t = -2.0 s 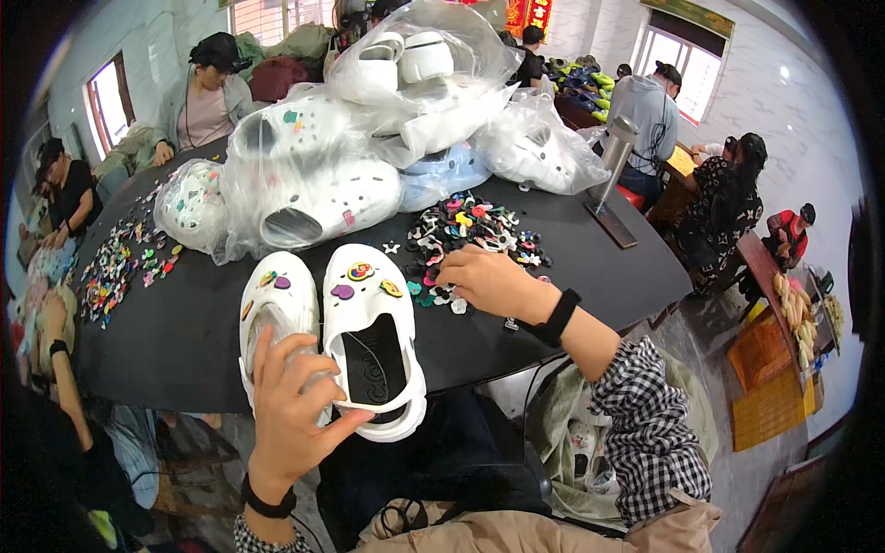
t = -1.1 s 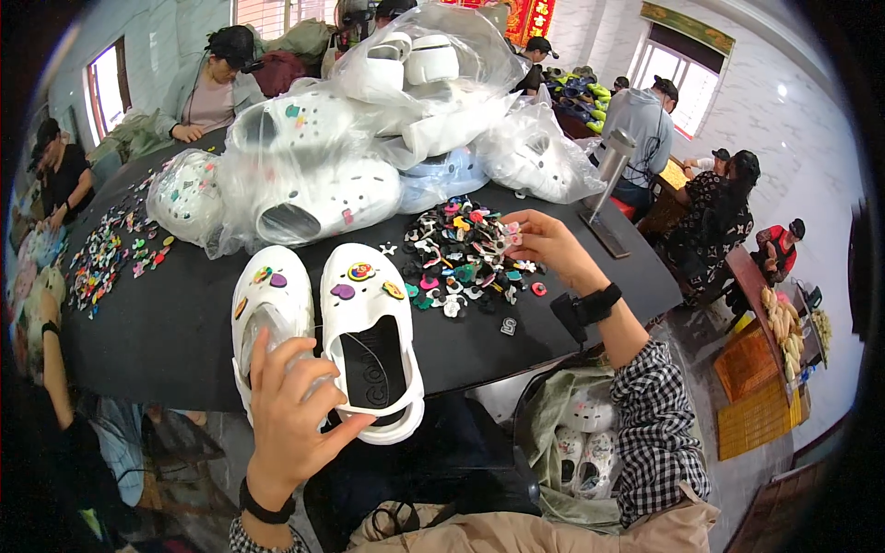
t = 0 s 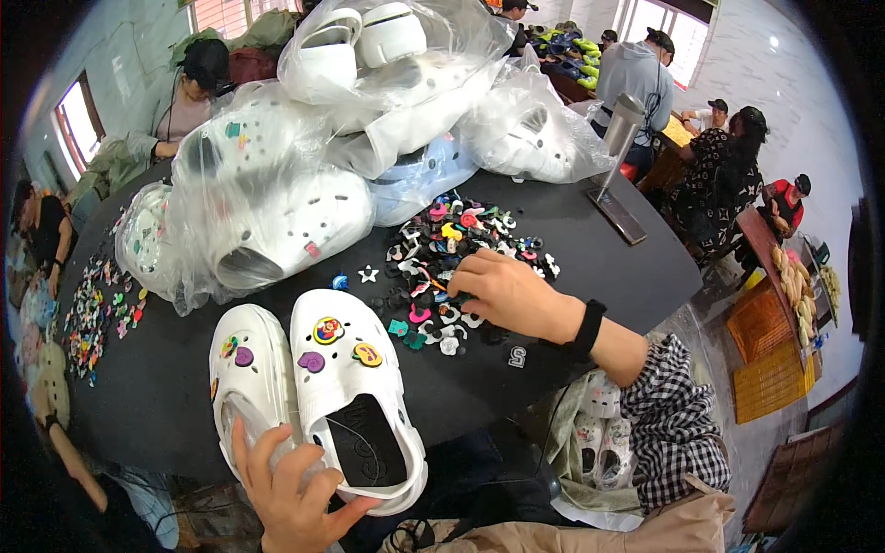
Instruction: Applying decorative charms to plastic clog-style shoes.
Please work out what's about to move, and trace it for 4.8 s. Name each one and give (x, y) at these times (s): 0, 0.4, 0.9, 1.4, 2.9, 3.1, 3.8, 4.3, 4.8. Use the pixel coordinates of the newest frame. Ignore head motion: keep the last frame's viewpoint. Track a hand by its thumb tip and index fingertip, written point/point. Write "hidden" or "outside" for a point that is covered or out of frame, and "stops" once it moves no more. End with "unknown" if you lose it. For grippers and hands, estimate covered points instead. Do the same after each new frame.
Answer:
crumpled clear plastic wrap: (254, 418) (245, 416) (242, 416) (249, 416) (250, 414) (251, 419) (264, 449) stops
teal green charm: hidden hidden hidden (510, 279) (566, 248) stops
left hand: (378, 493)/(328, 478) (379, 497)/(331, 486) (380, 501)/(335, 487) (376, 500)/(332, 487) (368, 498)/(330, 475) (368, 497)/(331, 477) (357, 515)/(337, 492) (379, 520)/(350, 482) (378, 521)/(351, 482)
right hand: (467, 310)/(459, 294) (443, 330)/(428, 324) (442, 315)/(436, 310) (518, 272)/(512, 270) (491, 331)/(472, 327) (529, 310)/(516, 302) (541, 284)/(532, 265) (543, 263)/(543, 255) (545, 249)/(538, 248)

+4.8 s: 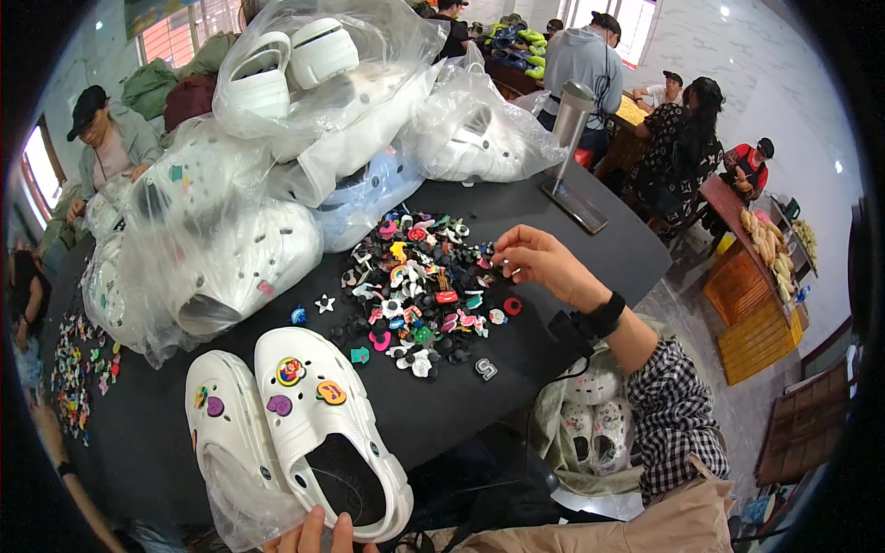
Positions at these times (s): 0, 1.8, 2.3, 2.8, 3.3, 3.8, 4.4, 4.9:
white clog with purple heart charm (left shoe): (232, 434) (232, 434) (231, 462) (236, 454) stops
white clog with purple heart charm (right shoe): (328, 429) (328, 429) (346, 454) (352, 416) (346, 419) (346, 428) (356, 427) (361, 422)
small pink and white charm: (498, 264) (489, 253) (373, 373) (358, 336) (368, 378) (378, 405) (391, 396) (388, 386)
left hand: (375, 549)/(341, 514) (389, 536)/(352, 523) outside/(339, 544) (359, 453)/(344, 411) (366, 463)/(374, 435) (382, 477)/(391, 457) (404, 488)/(403, 471) (378, 491)/(395, 461)
right hand: (504, 253)/(497, 252) (494, 253)/(495, 248) (377, 385)/(368, 373) (363, 333)/(355, 330) (370, 379)/(361, 370) (384, 403)/(372, 398) (396, 389)/(390, 379) (395, 381)/(391, 374)

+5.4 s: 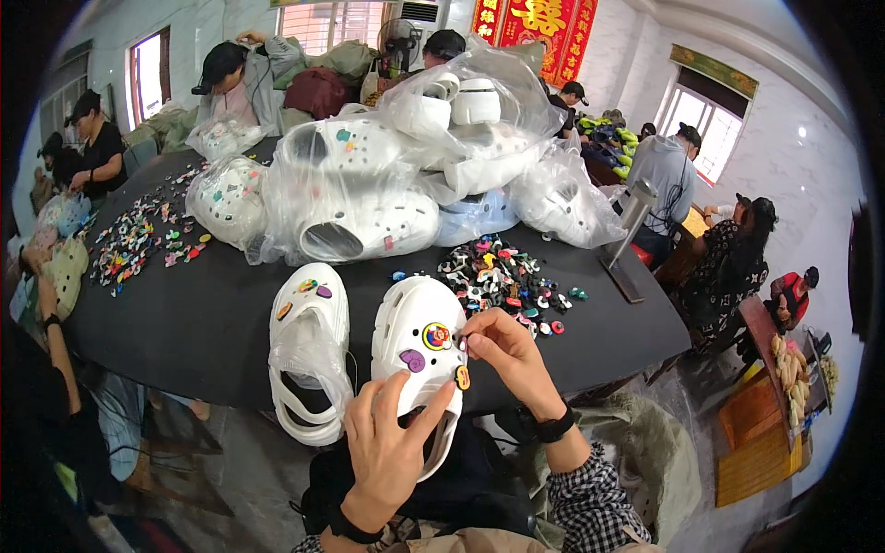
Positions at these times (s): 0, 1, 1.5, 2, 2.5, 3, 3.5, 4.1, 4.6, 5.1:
white clog with purple heart charm (left shoe): (310, 346) (310, 346) (310, 346) (310, 346) (307, 339) (297, 339) (200, 331) (128, 306) (124, 316) (125, 329)
white clog with purple heart charm (right shoe): (418, 366) (414, 369) (415, 367) (408, 370) (403, 369) (376, 355) (263, 349) (168, 306) (183, 308) (182, 311)
white clog with red car charm (left shoe): (430, 105) (430, 105) (430, 105) (430, 105) (430, 105) (430, 105) (430, 105) (430, 105) (375, 102) (285, 286)
white clog with red car charm (right shoe): (477, 102) (477, 102) (477, 102) (477, 102) (477, 102) (477, 102) (477, 102) (477, 102) (462, 122) (374, 310)
large clear plastic bag: (484, 83) (484, 83) (484, 83) (484, 83) (484, 83) (484, 83) (484, 83) (484, 83) (410, 79) (319, 322)
crumpled clear plastic wrap: (310, 354) (310, 354) (310, 354) (310, 354) (309, 364) (290, 359) (174, 365) (108, 316) (106, 319) (107, 325)
left hand: (415, 422)/(448, 390) (409, 423)/(441, 392) (414, 415)/(439, 385) (360, 435)/(364, 402) (400, 477)/(358, 413) (400, 461)/(342, 424) (273, 440)/(211, 420) (163, 369)/(129, 354) (174, 381)/(139, 343) (253, 429)/(243, 404)
right hand: (471, 338)/(465, 333) (458, 337)/(455, 331) (529, 290)/(535, 272) (440, 415)/(451, 354) (417, 468)/(445, 364) (386, 444)/(416, 358) (400, 371)/(387, 322) (448, 162)/(447, 158) (340, 159)/(305, 144) (279, 437)/(248, 419)

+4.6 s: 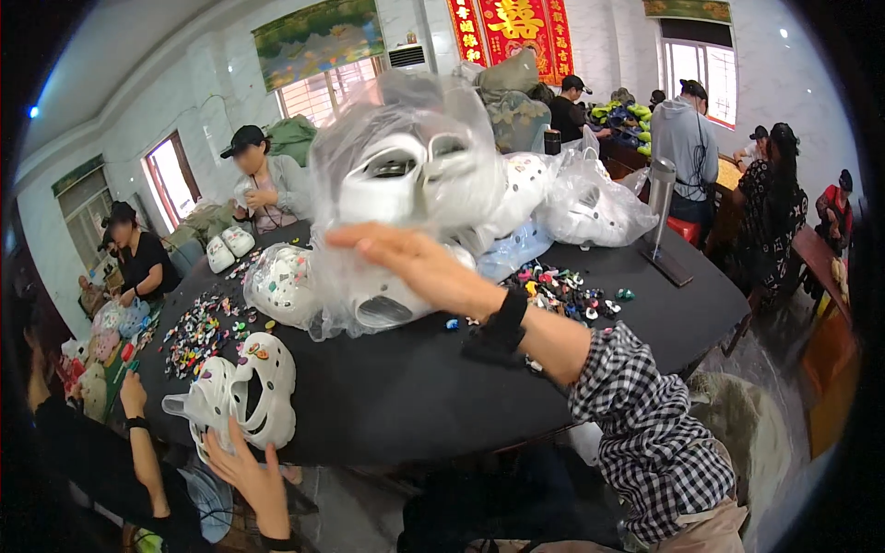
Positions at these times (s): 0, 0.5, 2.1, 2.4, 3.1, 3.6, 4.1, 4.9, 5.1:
white clog with red car charm (left shoe): (380, 182) (349, 355) (352, 351) (353, 365) (299, 396) (368, 392) (381, 383) (406, 366) (406, 366)
white clog with red car charm (right shoe): (460, 177) (429, 361) (437, 364) (446, 380) (367, 398) (448, 391) (448, 381) (447, 366) (447, 366)
large clear plastic bag: (408, 145) (383, 381) (384, 392) (388, 403) (486, 254) (564, 196) (364, 364) (383, 433) (355, 446)
purple rectangular charm: hidden (432, 311) (436, 317) (448, 342) (336, 344) (448, 335) (448, 331) stops
pink and teal charm: hidden hidden (357, 321) (353, 330) (368, 341) (379, 349) hidden hidden hidden
left hand: (264, 448)/(227, 421) (340, 478)/(329, 459) (396, 462)/(380, 431) (399, 479)/(377, 457) (388, 499)/(331, 490) (413, 436)/(404, 435) (385, 482)/(367, 456) (315, 486)/(290, 443) (285, 496)/(270, 449)
right hand: (362, 248)/(332, 239) (362, 481)/(334, 470) (440, 272)/(446, 289) (422, 301)/(438, 315) (582, 157)/(568, 154) (681, 96)/(659, 67) (418, 477)/(380, 456) (381, 510)/(342, 474) (382, 484)/(359, 462)

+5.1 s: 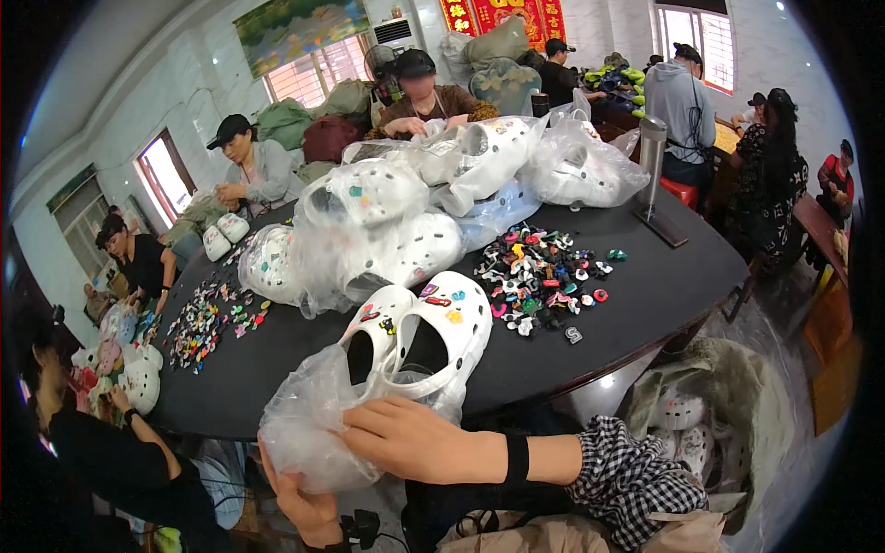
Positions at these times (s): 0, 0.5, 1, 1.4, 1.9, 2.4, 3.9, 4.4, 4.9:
white clog with red car charm (left shoe): (373, 336) (348, 375) (339, 365) (337, 362) (339, 365) (336, 362) (347, 378) (350, 382) (355, 388)
white clog with red car charm (right shoe): (442, 339) (442, 339) (442, 339) (442, 339) (442, 339) (442, 339) (439, 384) (431, 372) (440, 374)
large clear plastic bag: (332, 415) (357, 269) (359, 384) (388, 343) (358, 390) (388, 363) (372, 418) (396, 440) (424, 429)
left hand: (279, 471)/(265, 426) (359, 400)/(339, 377) (387, 436)/(342, 411) (389, 431)/(359, 422) (394, 436)/(368, 431) (401, 438)/(370, 428) (354, 440)/(339, 423) (396, 462)/(384, 425) (433, 435)/(399, 398)
right hand: (367, 454)/(344, 433) (387, 280)/(366, 209) (396, 416)/(383, 406) (380, 385)/(378, 375) (390, 411)/(356, 386) (370, 403)/(379, 387) (473, 408)/(454, 373) (466, 385)/(449, 358) (477, 400)/(463, 372)

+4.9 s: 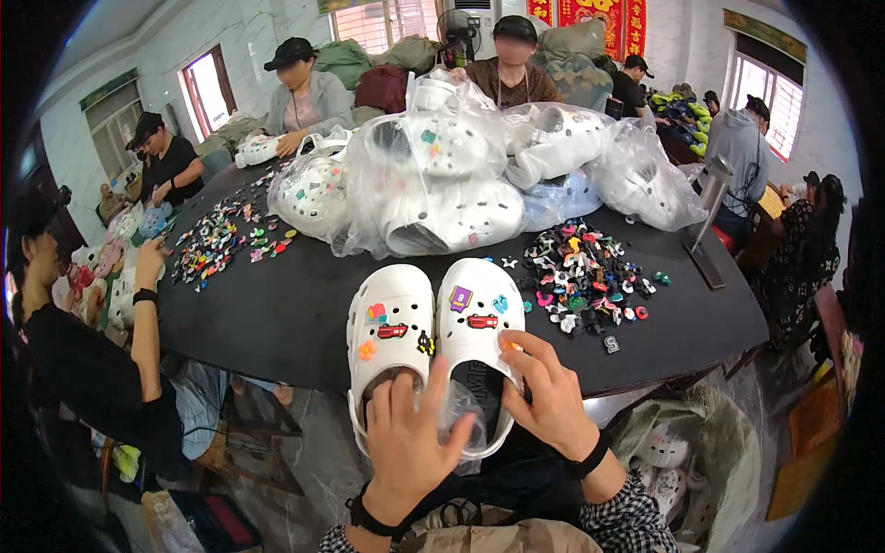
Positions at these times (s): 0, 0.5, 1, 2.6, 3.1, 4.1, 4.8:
white clog with red car charm (right shoe): (478, 351) (479, 352) (484, 378) (473, 359) stops
large clear plastic bag: (449, 408) (449, 428) hidden (457, 424) (414, 397) (424, 397) (440, 407)
black and yellow charm: (426, 343) (426, 343) (426, 343) (426, 343) (426, 343) (412, 357) hidden
left hand: (455, 415)/(432, 368) (448, 418)/(477, 368) (451, 420)/(480, 368) (439, 409)/(463, 354) (435, 415)/(453, 361) (442, 402)/(399, 360) (436, 412)/(440, 353)
right hand: (508, 387)/(505, 354) (519, 397)/(514, 359) (427, 328)/(382, 311) (481, 313)/(476, 305) (545, 263)/(540, 237) (429, 361)/(425, 343) (512, 301)/(485, 273)

